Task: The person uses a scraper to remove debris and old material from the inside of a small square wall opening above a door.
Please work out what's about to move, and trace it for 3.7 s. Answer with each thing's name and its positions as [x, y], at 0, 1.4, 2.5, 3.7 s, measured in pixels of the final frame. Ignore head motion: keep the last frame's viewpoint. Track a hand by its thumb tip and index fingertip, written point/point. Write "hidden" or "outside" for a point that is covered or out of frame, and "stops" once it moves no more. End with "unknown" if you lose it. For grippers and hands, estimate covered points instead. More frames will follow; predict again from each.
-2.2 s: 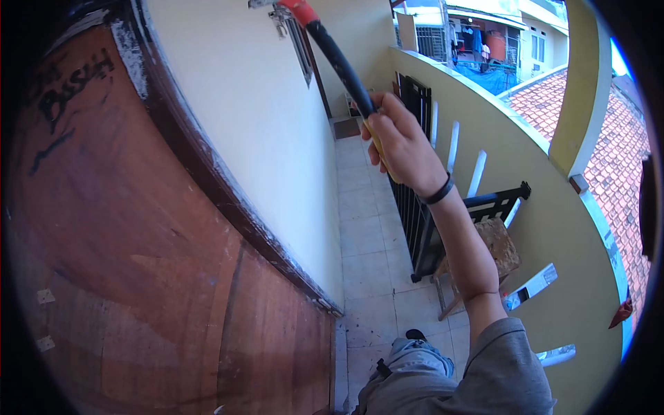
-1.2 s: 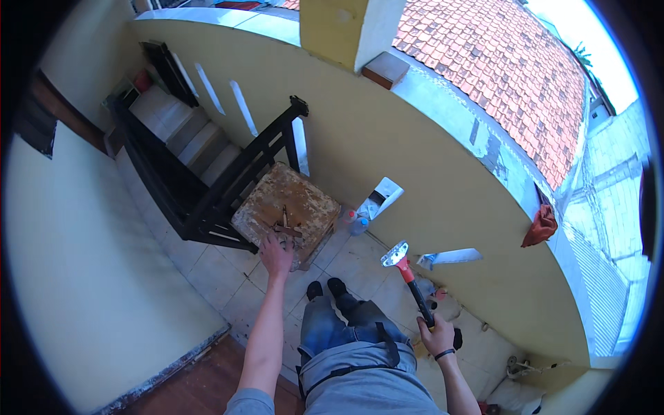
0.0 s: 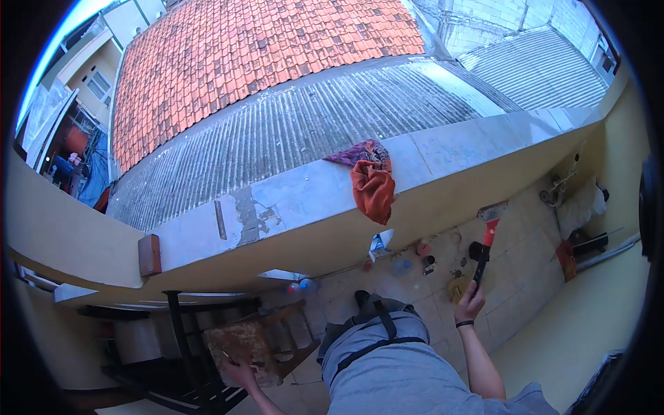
long scraper with red neck and black-yellow handle: [481, 265] hidden [335, 215] [203, 260]
worn wooden stool: [244, 351] [244, 351] [247, 370] [237, 373]
bunch of small metal hand tools: [229, 359] [341, 161] hidden hidden
left hand: [235, 358]/[231, 361] [253, 384]/[261, 398] [271, 383]/[288, 375] [274, 384]/[300, 392]
right hand: [471, 280]/[469, 286] [462, 290]/[460, 305] [318, 228]/[332, 227] [213, 238]/[219, 232]

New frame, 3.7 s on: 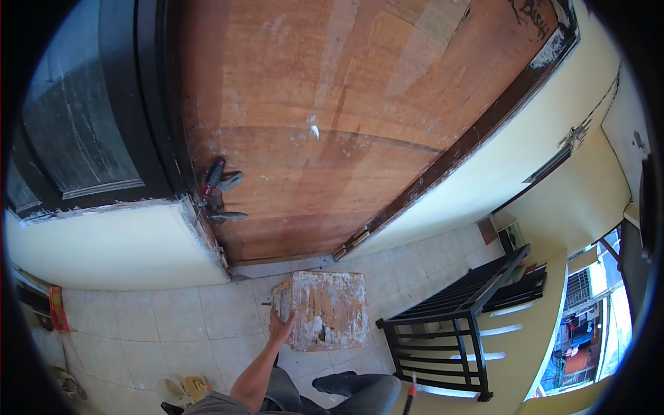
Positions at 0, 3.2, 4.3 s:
left hand: [291, 309]/[274, 304] [217, 154]/[172, 127] unknown
right hand: outside [532, 275]/[527, 285] unknown

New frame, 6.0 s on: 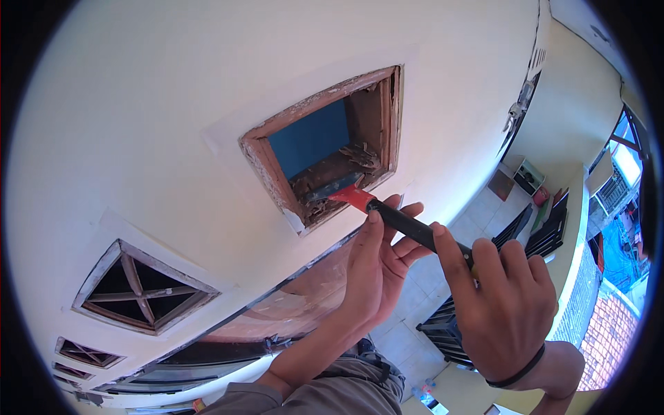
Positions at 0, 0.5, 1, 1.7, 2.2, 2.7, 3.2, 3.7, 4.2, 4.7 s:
long scraper with red neck and black-yellow handle: [407, 225] [400, 222] [410, 237] [417, 229] [427, 221] [396, 197] [402, 195] [430, 224] [427, 225] [421, 214]
left hand: [367, 213]/[397, 202] [369, 221]/[403, 210] [374, 224]/[412, 218] [377, 216]/[412, 205] [384, 314]/[403, 310] [302, 355]/[291, 349] [295, 371]/[285, 370] [290, 369]/[281, 364] [293, 359]/[286, 355] [298, 367]/[290, 362]
right hand: [471, 274]/[454, 232] [478, 286]/[455, 243] [494, 282]/[463, 245] [495, 272]/[461, 232] [486, 260]/[476, 227] [443, 229]/[432, 197] [461, 217]/[443, 188] [469, 256]/[468, 232] [471, 260]/[463, 231] [471, 239]/[469, 220]

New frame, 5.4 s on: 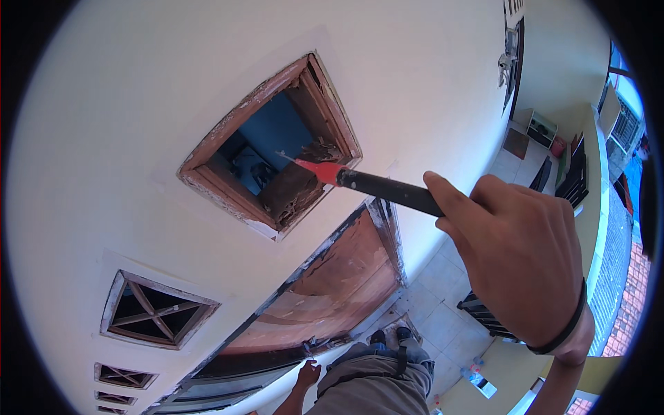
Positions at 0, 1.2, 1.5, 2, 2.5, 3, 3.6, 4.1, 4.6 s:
long scraper with red neck and black-yellow handle: [399, 193] [340, 234] [348, 219] [372, 204] [401, 221] [394, 227] [393, 239] [389, 264] [382, 270]
left hand: [321, 366]/[314, 362] [327, 371]/[320, 366] [326, 370]/[320, 365] [329, 370]/[323, 365] [339, 370]/[333, 366] [338, 363]/[333, 358] [333, 361]/[327, 358] [330, 357]/[325, 352] [326, 357]/[321, 353]
right hand: [462, 225]/[452, 187] [392, 272]/[378, 227] [403, 259]/[394, 218] [422, 241]/[415, 203] [469, 259]/[447, 228] [476, 277]/[436, 233] [445, 295]/[440, 254] [418, 326]/[421, 291] [409, 320]/[415, 289]

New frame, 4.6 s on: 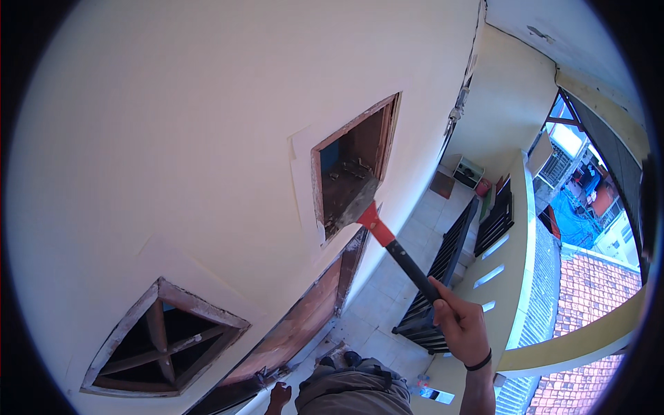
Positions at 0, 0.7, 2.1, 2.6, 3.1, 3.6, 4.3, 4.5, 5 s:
long scraper with red neck and black-yellow handle: [411, 270] [417, 258] [432, 230] [451, 231] [448, 198] [439, 139] [442, 124] [458, 119] [457, 119]
left hand: [291, 386]/[284, 383] [285, 388]/[278, 384] [289, 381]/[283, 377] [299, 368]/[294, 365] [306, 383]/[298, 380] [349, 331]/[346, 322] [465, 105]/[446, 89] [477, 102]/[459, 96] [476, 97]/[458, 98]
right hand: [443, 301]/[439, 279] [440, 296]/[440, 271] [469, 255]/[463, 232] [478, 263]/[481, 242] [483, 225]/[480, 197] [474, 126]/[480, 131] [480, 74]/[471, 55] unknown

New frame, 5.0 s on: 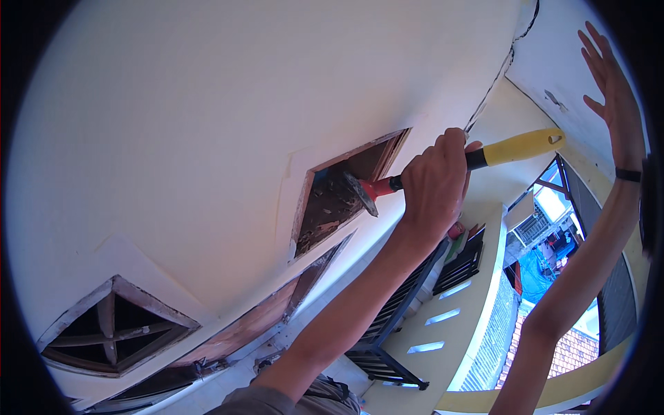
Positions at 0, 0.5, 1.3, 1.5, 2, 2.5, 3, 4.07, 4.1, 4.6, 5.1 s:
long scraper with red neck and black-yellow handle: [451, 166] [433, 147] [433, 141] [433, 135] [430, 146] [431, 146] [437, 143] [424, 310] [422, 310] [423, 318] [409, 318]
left hand: [476, 149]/[458, 145] [447, 138]/[439, 128] [448, 129]/[436, 120] [451, 127]/[438, 120] [455, 136]/[441, 135] [452, 142]/[439, 137] [452, 138]/[439, 134] [381, 218]/[348, 186] [378, 208]/[341, 178] [373, 187]/[325, 163] [357, 190]/[323, 165]
right hand: [582, 58]/[564, 30] [485, 33]/[478, 25] [549, 25]/[535, 12] [495, 29]/[483, 31] [600, 57]/[572, 51] [536, 49]/[541, 83] [538, 54]/[541, 95] [422, 350]/[423, 345] [420, 348]/[423, 343] [422, 354]/[420, 348] [412, 351]/[412, 345]

